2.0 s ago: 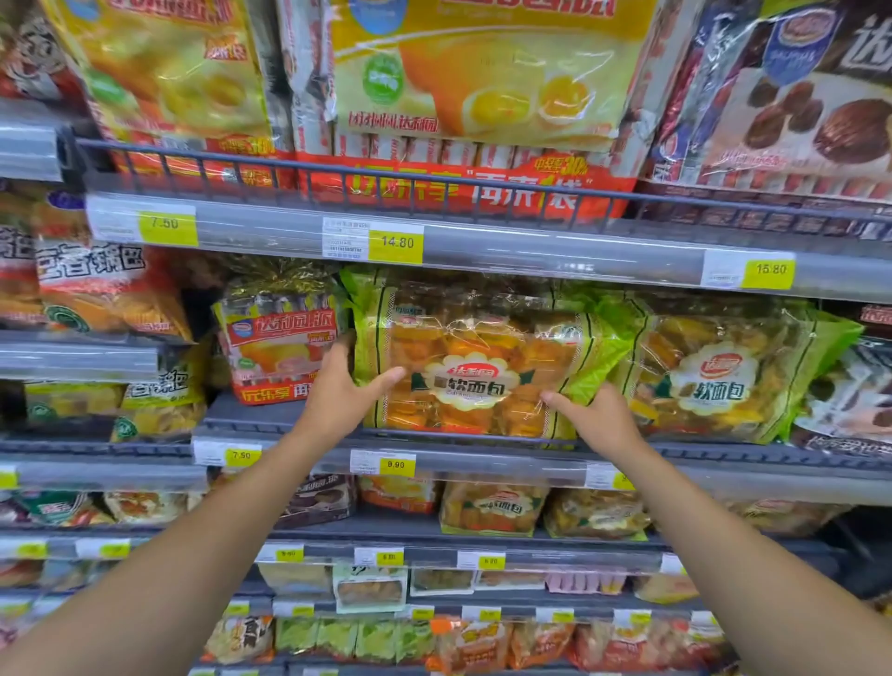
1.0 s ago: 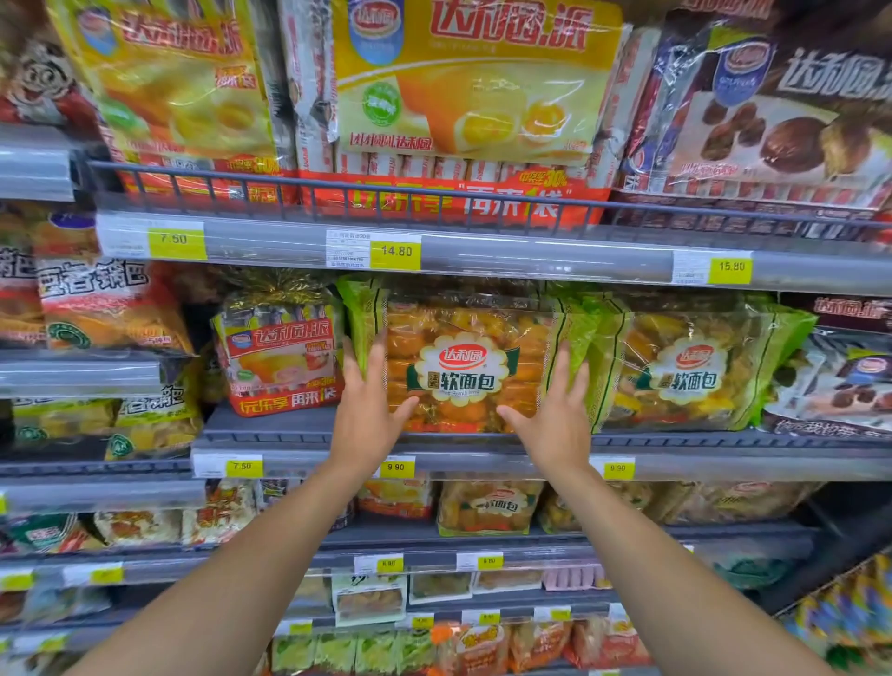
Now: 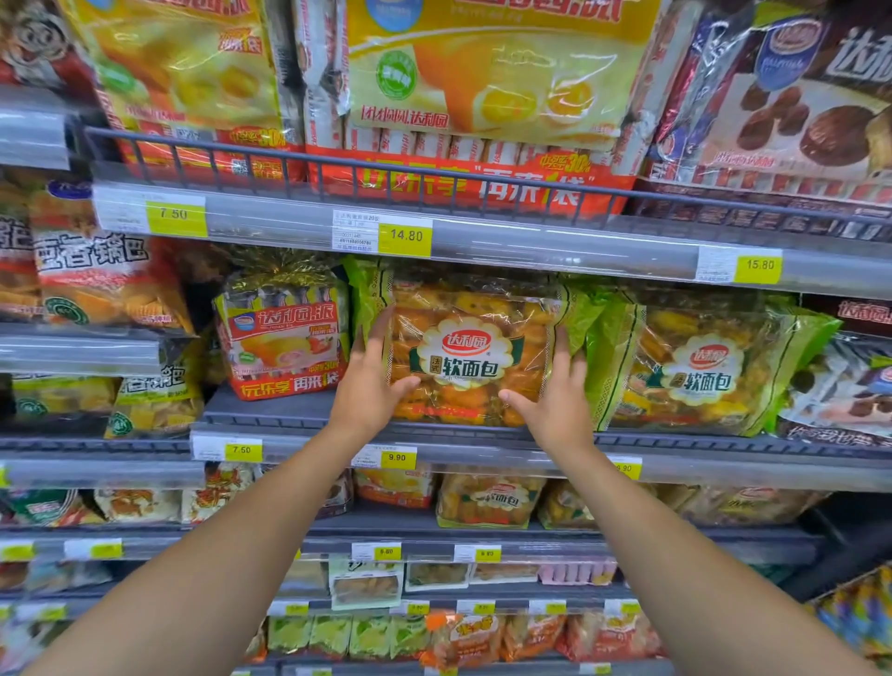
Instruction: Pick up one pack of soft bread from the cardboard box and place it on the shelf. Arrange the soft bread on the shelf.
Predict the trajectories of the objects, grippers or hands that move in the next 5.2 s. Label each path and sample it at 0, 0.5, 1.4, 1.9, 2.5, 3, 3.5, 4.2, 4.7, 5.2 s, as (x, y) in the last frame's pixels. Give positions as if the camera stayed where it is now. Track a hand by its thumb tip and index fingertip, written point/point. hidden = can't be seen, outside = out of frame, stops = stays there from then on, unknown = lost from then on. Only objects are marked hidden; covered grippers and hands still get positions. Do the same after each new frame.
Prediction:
large green-edged soft bread pack: (707, 362) (707, 362) (707, 362) (707, 362) (695, 356) (675, 355) (655, 353) (639, 350) (632, 351) (633, 336)
left hand: (421, 375)/(387, 300) (419, 360)/(374, 358) (421, 376)/(355, 345) (560, 420)/(550, 374) (670, 408)/(652, 334) (664, 393)/(657, 322) (664, 395)/(655, 322) (676, 381)/(643, 307) (684, 388)/(641, 318) (684, 441)/(669, 395)
right hand: (498, 390)/(562, 325) (514, 390)/(598, 353) (504, 392)/(569, 356) (613, 428)/(638, 384) (732, 412)/(777, 355) (726, 406)/(771, 341) (719, 404)/(758, 340) (721, 396)/(782, 321) (729, 406)/(784, 334) (740, 440)/(775, 388)

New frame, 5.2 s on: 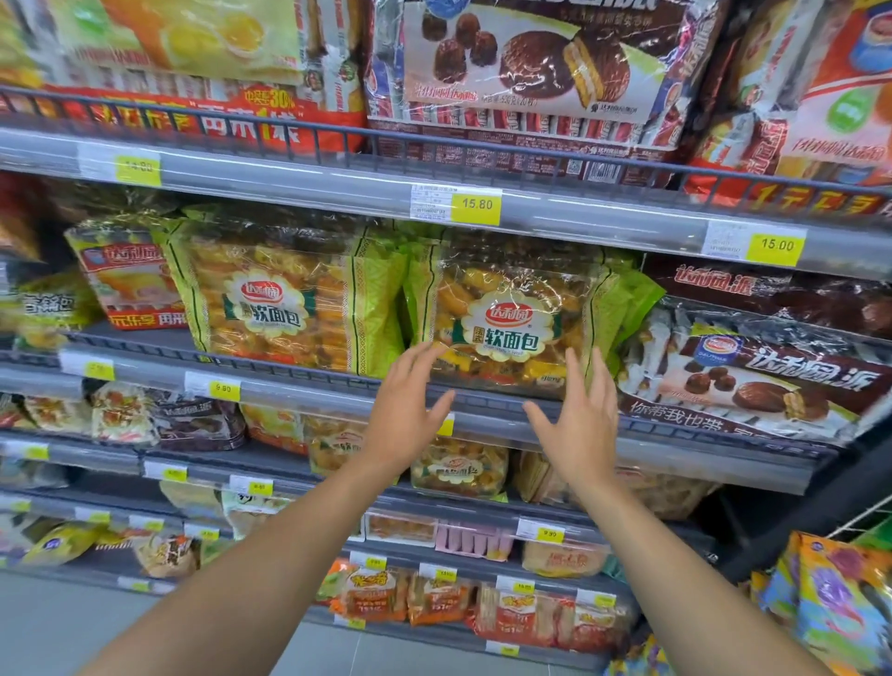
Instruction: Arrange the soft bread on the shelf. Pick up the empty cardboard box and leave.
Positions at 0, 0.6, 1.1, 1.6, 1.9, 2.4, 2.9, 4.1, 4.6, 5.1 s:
small clear soft bread bag: (339, 449) (339, 449) (339, 449) (363, 435) (367, 431) (364, 431) (365, 426) (363, 429) (359, 434) (356, 438)
small clear soft bread bag: (459, 468) (459, 468) (459, 468) (465, 447) (462, 444) (458, 446) (455, 440) (444, 444) (438, 456) (433, 463)
left hand: (454, 391)/(446, 345) (337, 499)/(325, 462) (346, 465)/(302, 434) (360, 452)/(320, 419) (364, 446)/(324, 420) (360, 445)/(324, 413) (362, 439)/(326, 412) (379, 463)/(361, 423) (374, 472)/(356, 432) (344, 559)/(334, 508)
right hand: (526, 399)/(572, 349) (452, 505)/(486, 475) (444, 490)/(506, 459) (444, 472)/(504, 447) (441, 466)/(501, 441) (438, 469)/(498, 442) (439, 463)/(497, 438) (427, 466)/(468, 435) (428, 480)/(465, 445) (404, 562)/(437, 513)

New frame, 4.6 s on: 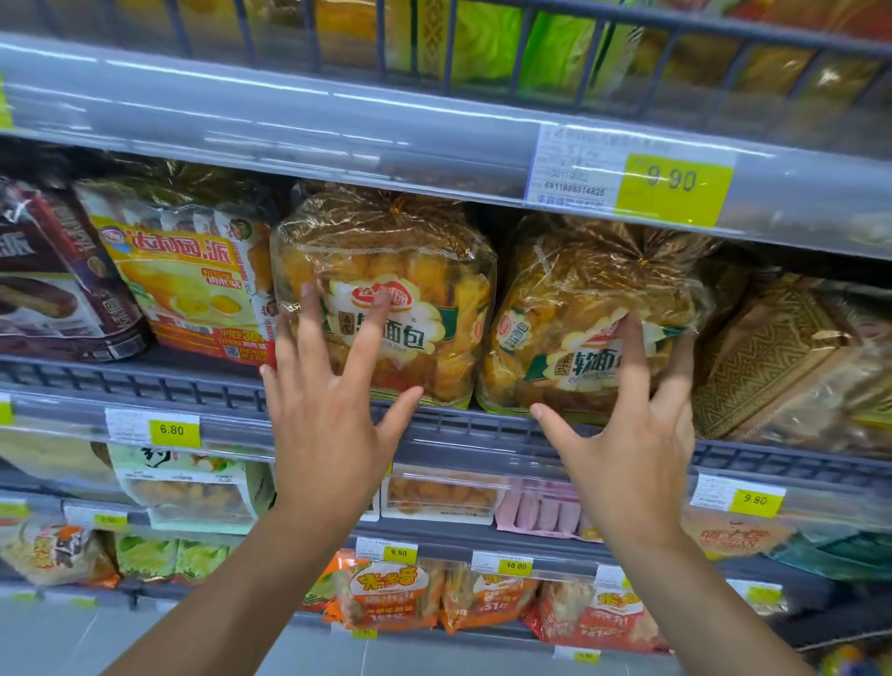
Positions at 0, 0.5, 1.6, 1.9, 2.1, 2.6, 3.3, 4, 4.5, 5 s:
left hand: (420, 386)/(377, 296) (365, 580)/(335, 465) outside outside outside outside unknown
right hand: (534, 401)/(628, 318) (510, 581)/(589, 467) outside outside outside outside outside unknown

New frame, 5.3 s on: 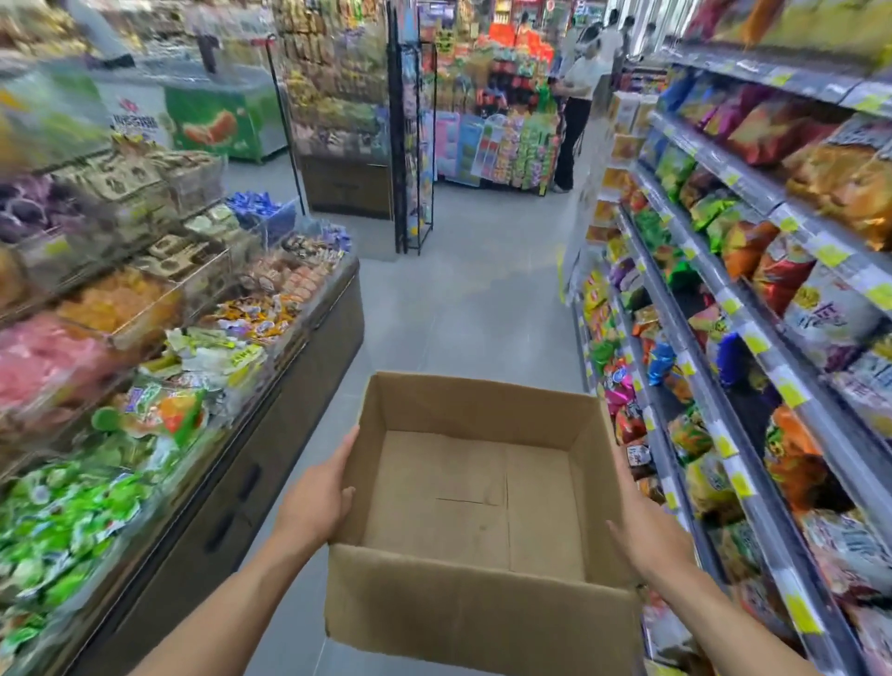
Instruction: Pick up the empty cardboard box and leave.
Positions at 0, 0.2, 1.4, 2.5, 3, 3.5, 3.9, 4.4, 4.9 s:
open brown cardboard box: (481, 518) (469, 442) (474, 235) (445, 188) (422, 202) (414, 224) (411, 260) (403, 291) (399, 298)
left hand: (349, 485)/(351, 419) (354, 414)/(358, 358) (410, 246)/(405, 216) (410, 206)/(397, 181) (402, 225)/(384, 209) (406, 250)/(389, 242) (408, 286)/(390, 279) (400, 314)/(383, 310) (400, 323)/(384, 319)
right hand: (617, 523)/(619, 440) (595, 443)/(589, 379) (525, 226)/(521, 197) unknown

